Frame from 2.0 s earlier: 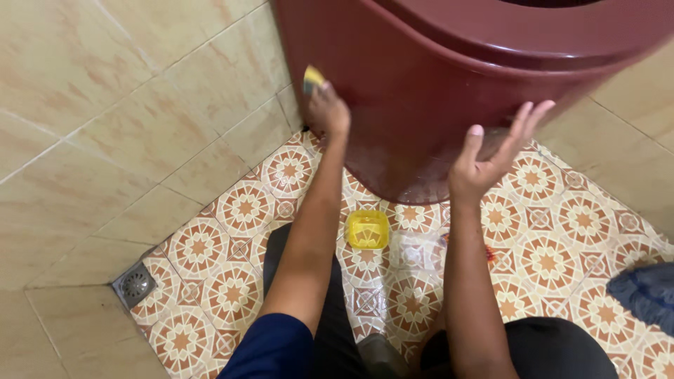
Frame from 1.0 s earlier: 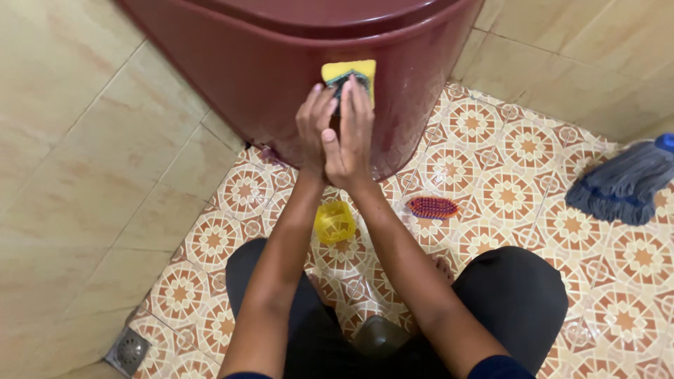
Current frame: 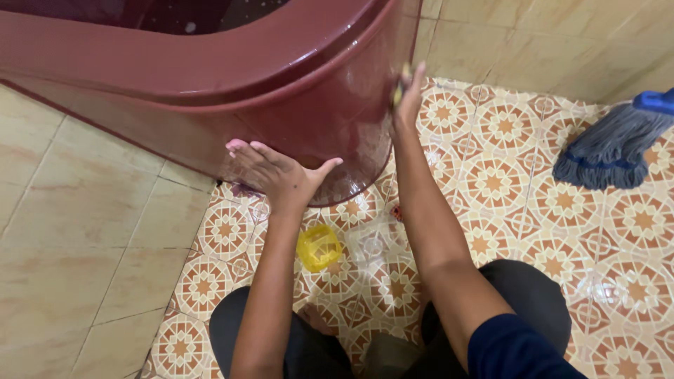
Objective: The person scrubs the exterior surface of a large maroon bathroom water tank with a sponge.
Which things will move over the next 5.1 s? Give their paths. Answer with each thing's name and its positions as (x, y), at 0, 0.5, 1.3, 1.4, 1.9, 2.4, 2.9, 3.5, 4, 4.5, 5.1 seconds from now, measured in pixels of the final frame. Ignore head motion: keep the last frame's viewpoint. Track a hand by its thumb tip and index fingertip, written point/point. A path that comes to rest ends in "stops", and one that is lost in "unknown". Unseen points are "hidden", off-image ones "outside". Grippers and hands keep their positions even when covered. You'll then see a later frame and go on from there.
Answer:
yellow and green sponge: (401, 86) (399, 105) (383, 140) (386, 119) (390, 140) (390, 86) (401, 119) (378, 156) (367, 129) (354, 147) (300, 151)
left hand: (338, 159)/(252, 145) (339, 156)/(251, 143) (340, 155)/(250, 139) (340, 155)/(250, 140) (337, 160)/(260, 137) (339, 161)/(265, 135) (340, 160)/(264, 137) (338, 159)/(264, 138) (337, 162)/(268, 139) (329, 171)/(280, 160) (339, 174)/(307, 153)
right hand: (425, 69)/(399, 72) (421, 96)/(396, 92) (404, 126)/(384, 127) (402, 113)/(384, 113) (386, 143)/(390, 133) (382, 115)/(394, 90) (404, 122)/(396, 118) (380, 151)/(378, 149) (361, 143)/(375, 124) (356, 156)/(365, 147) (318, 182)/(310, 160)

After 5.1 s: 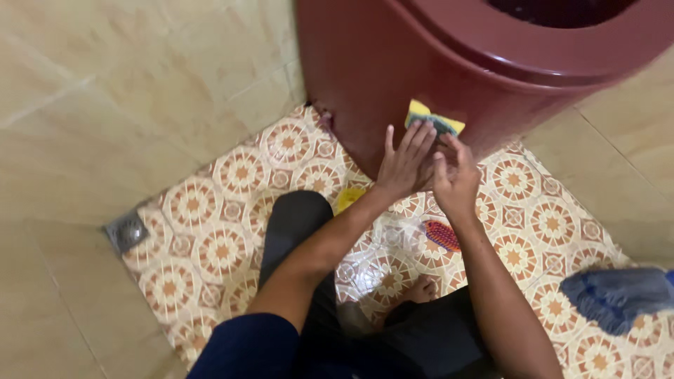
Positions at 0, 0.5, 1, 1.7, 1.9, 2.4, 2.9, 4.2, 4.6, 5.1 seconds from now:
yellow and green sponge: (434, 122) (321, 68) (301, 27) (323, 73) (328, 84) (330, 78) (358, 55) (459, 97) (510, 98) (561, 71)
left hand: (436, 162)/(432, 128) (329, 55)/(331, 63) (317, 38)/(307, 35) (321, 71)/(333, 79) (323, 71)/(332, 78) (341, 72)/(331, 67) (359, 67)/(357, 59) (447, 108)/(446, 87) (463, 106)/(474, 87) (477, 118)/(470, 71)
right hand: (439, 154)/(447, 133) (408, 154)/(410, 135) (407, 155)/(408, 137) (404, 160)/(404, 142) (403, 159)/(405, 140) (397, 159)/(398, 137) (402, 162)/(404, 141) (418, 170)/(429, 137) (461, 136)/(506, 105) (528, 93)/(569, 63)

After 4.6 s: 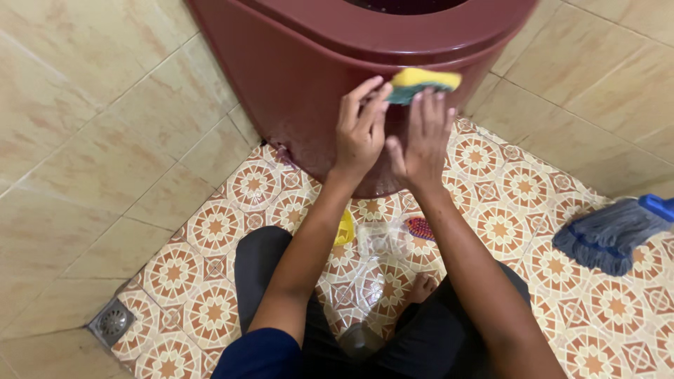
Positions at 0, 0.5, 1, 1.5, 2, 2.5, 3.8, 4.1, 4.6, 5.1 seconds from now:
yellow and green sponge: (423, 86) (456, 51) (464, 52) (472, 53) (384, 70) (278, 123) (276, 122) (266, 76) (304, 92) (339, 105)
left hand: (384, 104)/(386, 84) (400, 111)/(376, 70) (414, 113)/(374, 66) (402, 112)/(382, 75) (394, 107)/(370, 75) (283, 104)/(288, 121) (282, 105)/(287, 125) (291, 99)/(272, 81) (311, 109)/(308, 102) (342, 129)/(328, 103)
right hand: (393, 132)/(424, 93) (435, 78)/(461, 42) unknown

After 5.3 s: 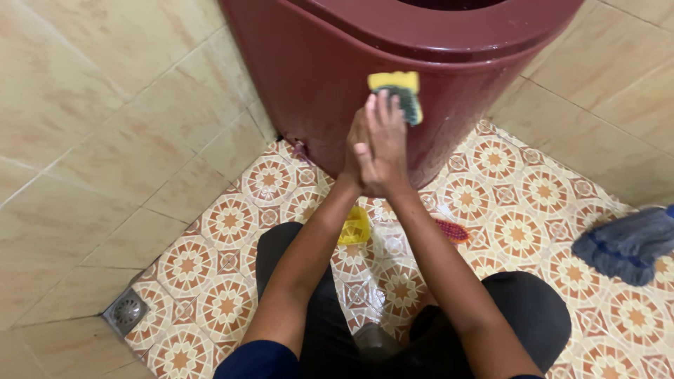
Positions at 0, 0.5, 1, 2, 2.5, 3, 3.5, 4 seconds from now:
yellow and green sponge: (396, 98) (502, 109) (520, 96) (529, 67) (535, 49) outside (570, 7) outside
left hand: (393, 134)/(371, 101) (415, 147)/(362, 94) (415, 149)/(365, 94) outside (455, 72)/(437, 48) (507, 64)/(483, 39) (501, 98)/(467, 60) (500, 111)/(467, 67)
right hand: (358, 142)/(371, 104) (499, 115)/(510, 113) (509, 102)/(529, 93) unknown

